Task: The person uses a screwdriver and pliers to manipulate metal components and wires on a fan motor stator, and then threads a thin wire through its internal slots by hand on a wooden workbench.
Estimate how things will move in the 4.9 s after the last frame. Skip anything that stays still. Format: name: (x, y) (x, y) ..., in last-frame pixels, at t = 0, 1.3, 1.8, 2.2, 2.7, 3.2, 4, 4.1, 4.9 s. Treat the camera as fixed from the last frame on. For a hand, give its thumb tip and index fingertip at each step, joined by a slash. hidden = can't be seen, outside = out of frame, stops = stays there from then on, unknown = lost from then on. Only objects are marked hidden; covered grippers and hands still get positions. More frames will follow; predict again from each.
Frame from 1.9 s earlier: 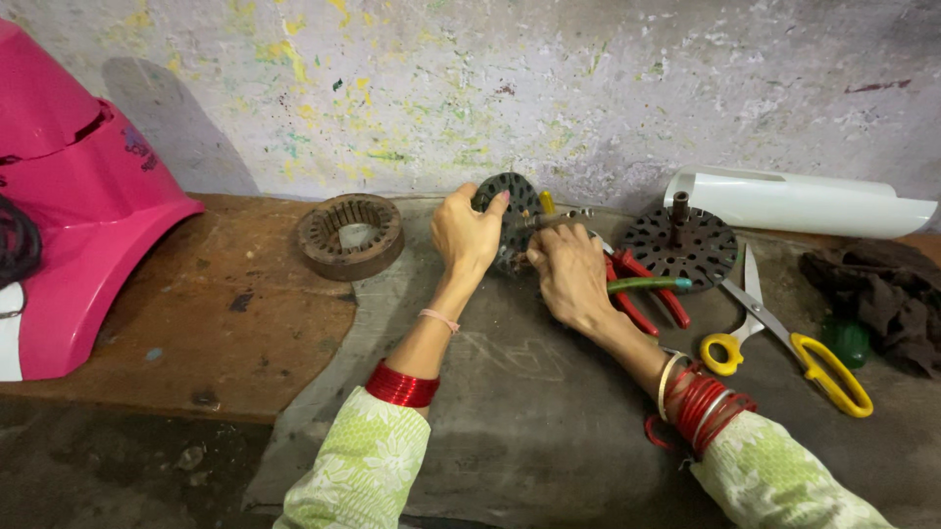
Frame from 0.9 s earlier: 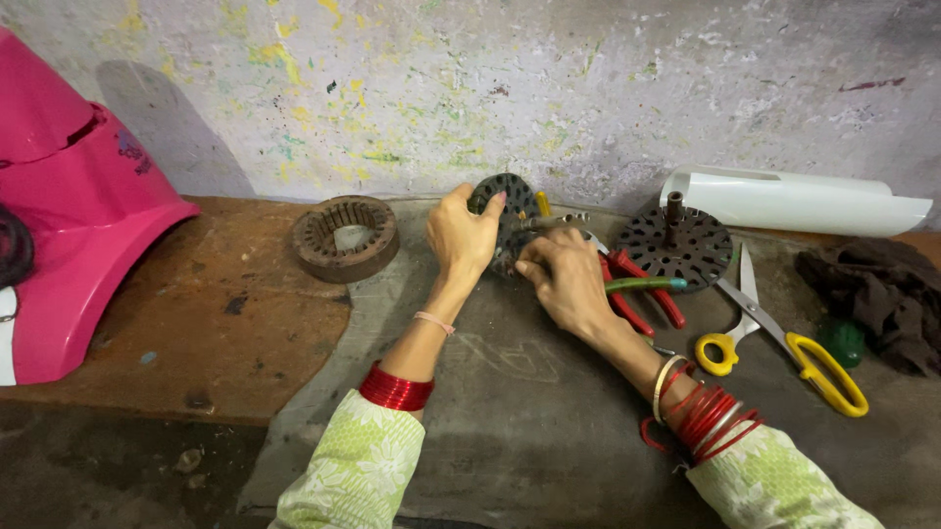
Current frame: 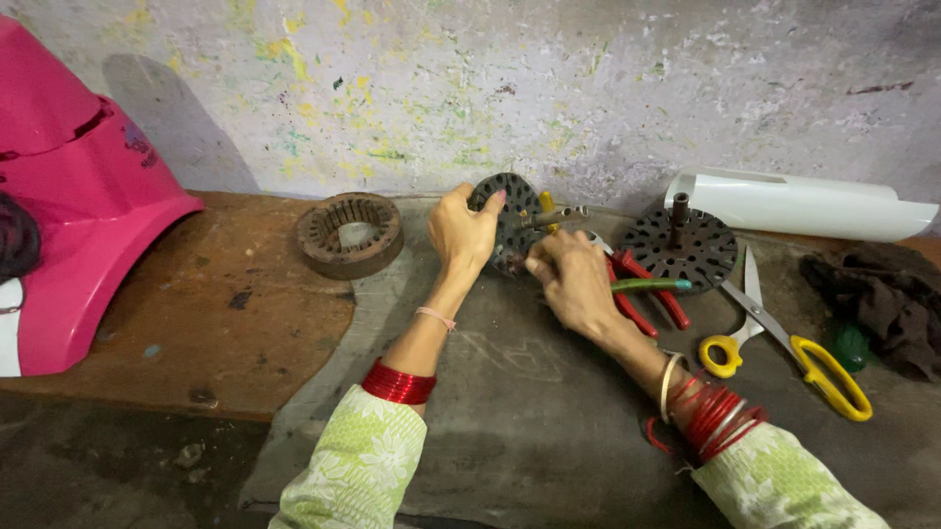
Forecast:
right hand: (532, 267)/(537, 263) (527, 276)/(524, 246) (526, 264)/(528, 258) (528, 264)/(531, 261) (527, 271)/(530, 264) (537, 249)/(540, 242) (546, 253)/(554, 246) (555, 250)/(560, 242) (535, 270)/(537, 261)

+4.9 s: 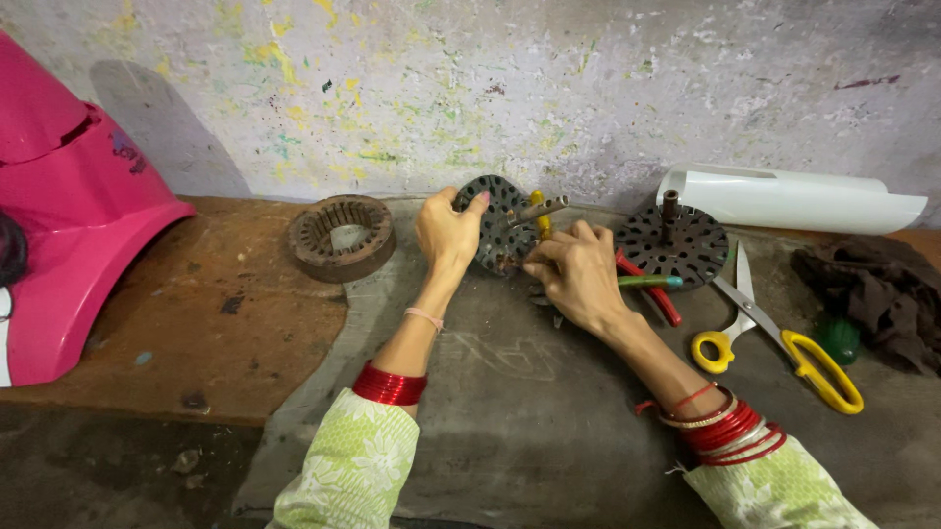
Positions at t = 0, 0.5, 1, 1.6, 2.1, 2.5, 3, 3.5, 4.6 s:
right hand: (529, 271)/(530, 262) (584, 244)/(577, 222) (525, 264)/(522, 245) (517, 261)/(520, 257) (519, 264)/(523, 261) (521, 266)/(524, 263) (531, 254)/(532, 250) (534, 257)/(533, 259) (590, 239)/(579, 221)

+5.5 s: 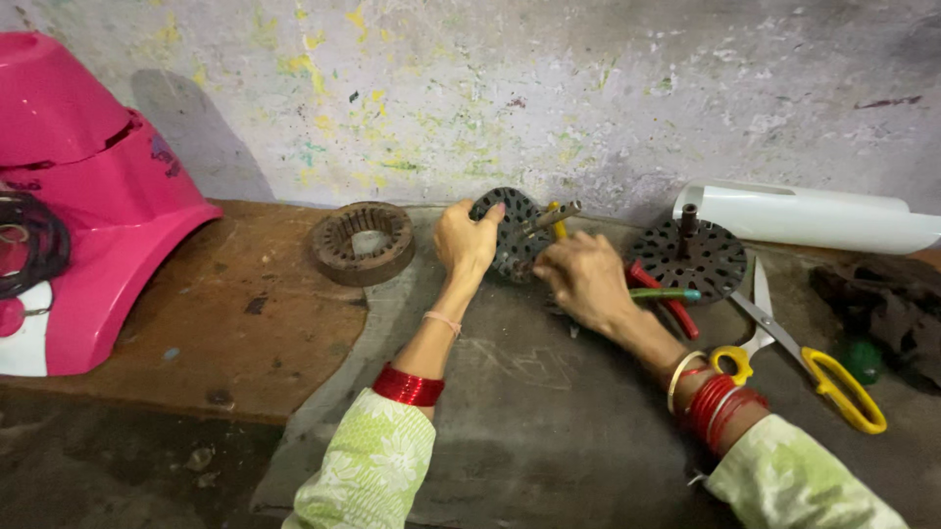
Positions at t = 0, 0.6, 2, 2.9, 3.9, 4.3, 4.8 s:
dark slotted fan stator with silver shaft: (513, 234) (507, 238) (533, 251) stops
thin copper wire strands: (523, 270) (517, 266) (540, 267) (540, 261) (547, 261) hidden hidden
left hand: (502, 207)/(482, 215) (505, 219)/(480, 219) (502, 223)/(470, 225) (542, 236)/(527, 226) stops
right hand: (542, 272)/(546, 268) (531, 266)/(528, 255) (552, 262)/(544, 254) (553, 249)/(552, 244) (560, 248)/(561, 243) (547, 277)/(547, 265) (545, 264)/(548, 253)

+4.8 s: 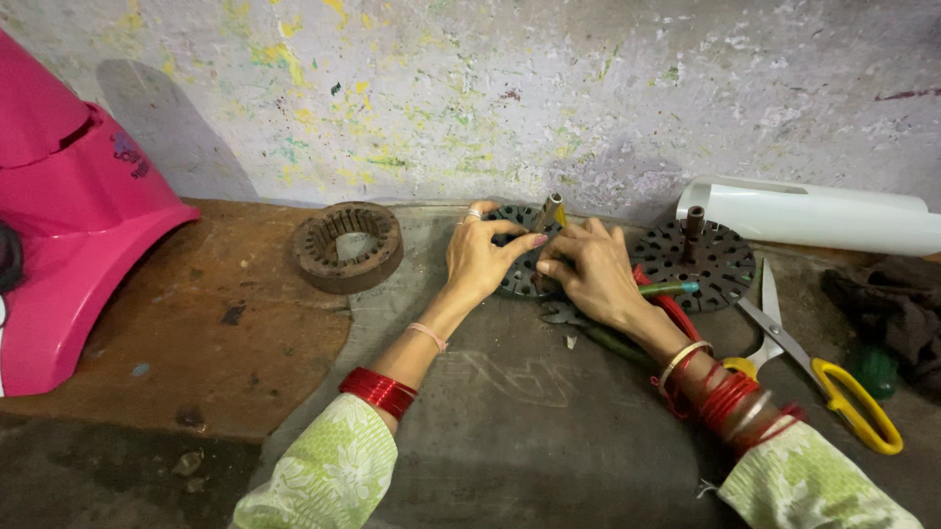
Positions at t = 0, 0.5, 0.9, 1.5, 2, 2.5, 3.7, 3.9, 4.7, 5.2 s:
right hand: (541, 269)/(545, 257) (543, 267)/(548, 256) (546, 257)/(552, 251) (579, 239)/(576, 230) (545, 284)/(545, 271) (552, 250)/(560, 241) (543, 280)/(546, 268) (549, 276)/(552, 265) (594, 219)/(592, 218) (579, 276)/(554, 236)

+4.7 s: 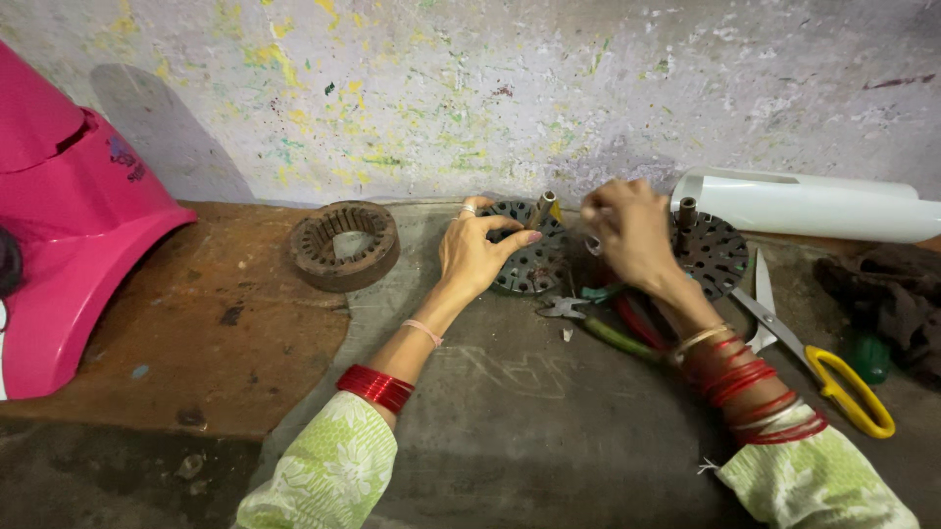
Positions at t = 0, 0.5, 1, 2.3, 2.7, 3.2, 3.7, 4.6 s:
left hand: (536, 241)/(517, 232) (536, 239)/(516, 233) (536, 239)/(518, 232) (535, 236)/(518, 228) (536, 236)/(518, 229) (537, 235)/(519, 227) (515, 316)/(520, 216) (534, 304)/(522, 205)
right hand: (587, 214)/(585, 213) (573, 271)/(547, 231) (555, 276)/(554, 265) (546, 275)/(546, 265) (550, 269)/(550, 263) (554, 271)/(553, 266) (545, 292)/(540, 244) (599, 229)/(590, 223)

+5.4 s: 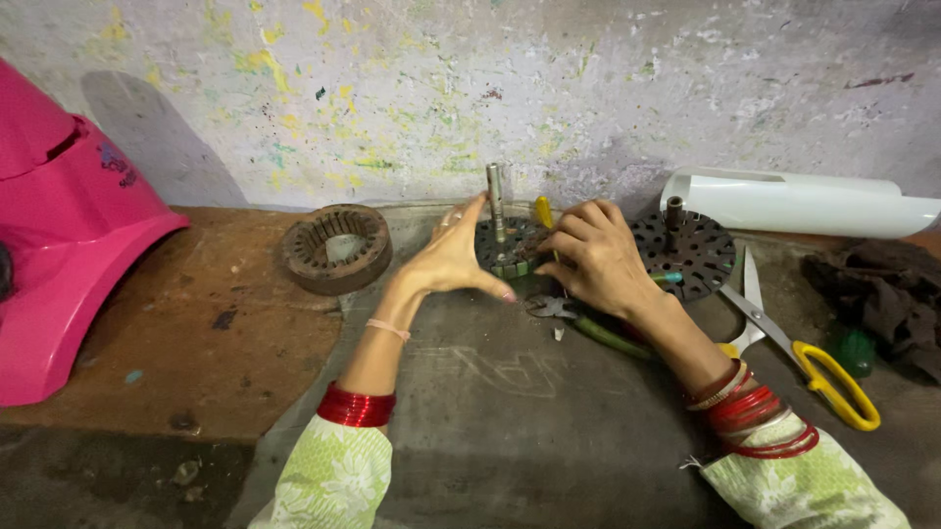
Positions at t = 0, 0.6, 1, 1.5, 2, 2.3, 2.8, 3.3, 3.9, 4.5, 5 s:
thin copper wire strands: hidden hidden (540, 234) (542, 232) (532, 227) (533, 230) (534, 236) (539, 232) (542, 233) (546, 233) (612, 188)
left hand: (509, 301)/(477, 196) (492, 242)/(492, 216) (515, 223)/(497, 199) (508, 213)/(499, 221) (486, 193)/(472, 218) (503, 199)/(485, 221) (517, 209)/(498, 222) (506, 203)/(495, 211) (521, 216)/(501, 214) (499, 202)/(483, 207) (491, 201)/(478, 210)
right hand: (543, 272)/(546, 247) (545, 247)/(552, 229) (563, 222)/(567, 207) (562, 222)/(561, 192) (549, 232)/(555, 219) (542, 236)/(550, 222) (540, 236)/(549, 228) (547, 236)/(553, 229) (545, 231)/(555, 226) (553, 231)/(559, 236) (634, 189)/(635, 192)

